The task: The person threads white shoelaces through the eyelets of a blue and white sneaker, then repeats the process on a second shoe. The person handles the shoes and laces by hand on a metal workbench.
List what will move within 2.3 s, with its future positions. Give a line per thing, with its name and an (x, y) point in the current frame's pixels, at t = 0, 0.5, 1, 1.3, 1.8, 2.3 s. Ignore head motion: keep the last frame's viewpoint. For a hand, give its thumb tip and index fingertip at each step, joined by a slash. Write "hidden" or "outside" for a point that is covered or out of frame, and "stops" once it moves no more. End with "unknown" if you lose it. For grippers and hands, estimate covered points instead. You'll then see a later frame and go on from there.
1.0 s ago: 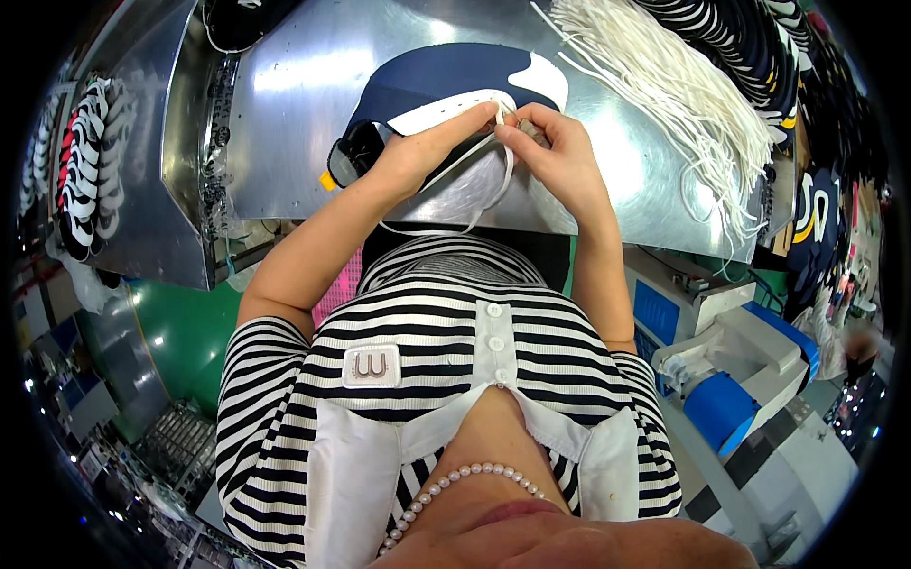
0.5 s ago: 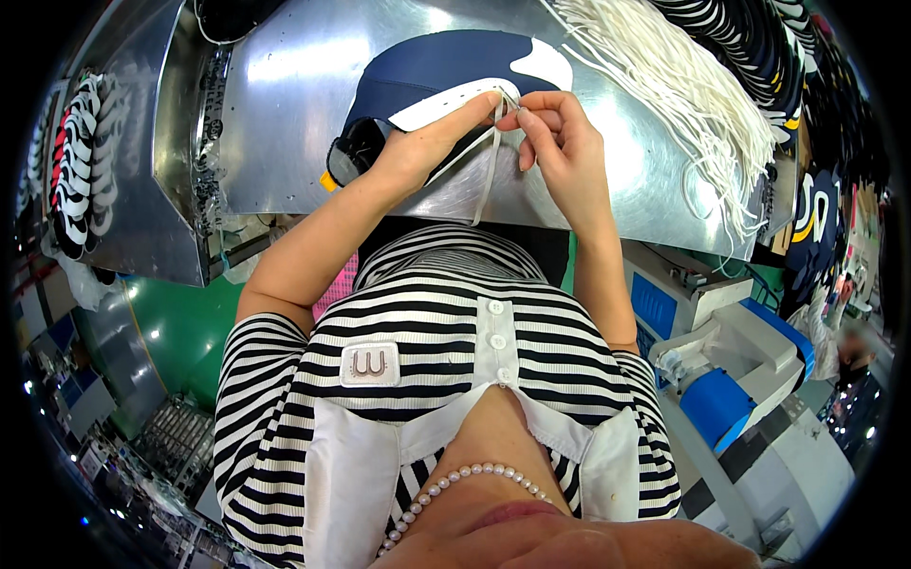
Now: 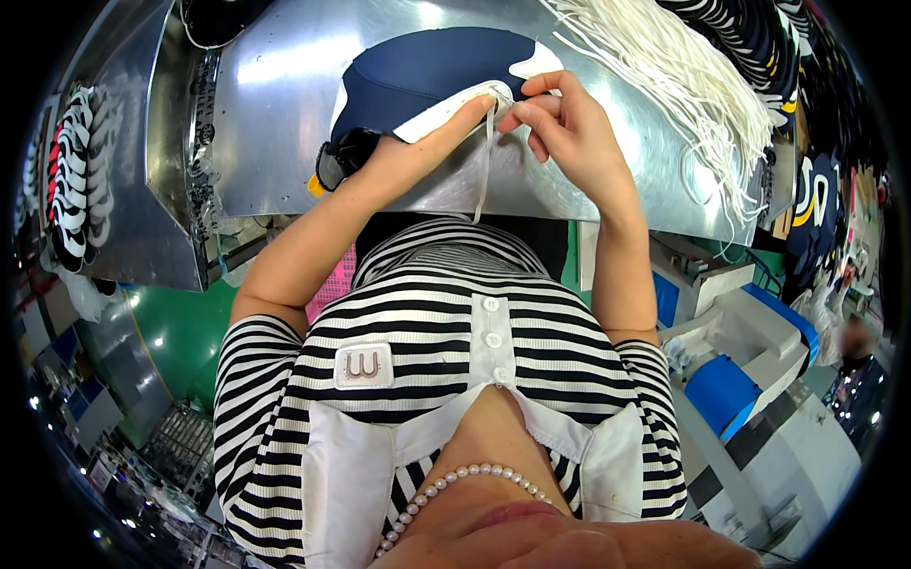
navy and white sneaker: (434, 85) (422, 94) (424, 97) (440, 62) (438, 106) (441, 105)
white shoelace: (490, 142) (474, 147) (473, 133) (475, 114) (516, 167) (502, 114)
small metal lacing hook tool: (541, 97) (562, 96) (579, 79) (496, 130) (585, 172) (535, 78)
left hand: (486, 109)/(487, 102) (455, 101)/(466, 107) (449, 127)/(444, 105) (455, 96)/(453, 75) (452, 121)/(454, 100) (488, 126)/(470, 114)
right hand: (520, 105)/(523, 95) (553, 109)/(562, 87) (539, 78)/(545, 68) (463, 141)/(461, 150) (548, 174)/(544, 171) (507, 78)/(505, 68)

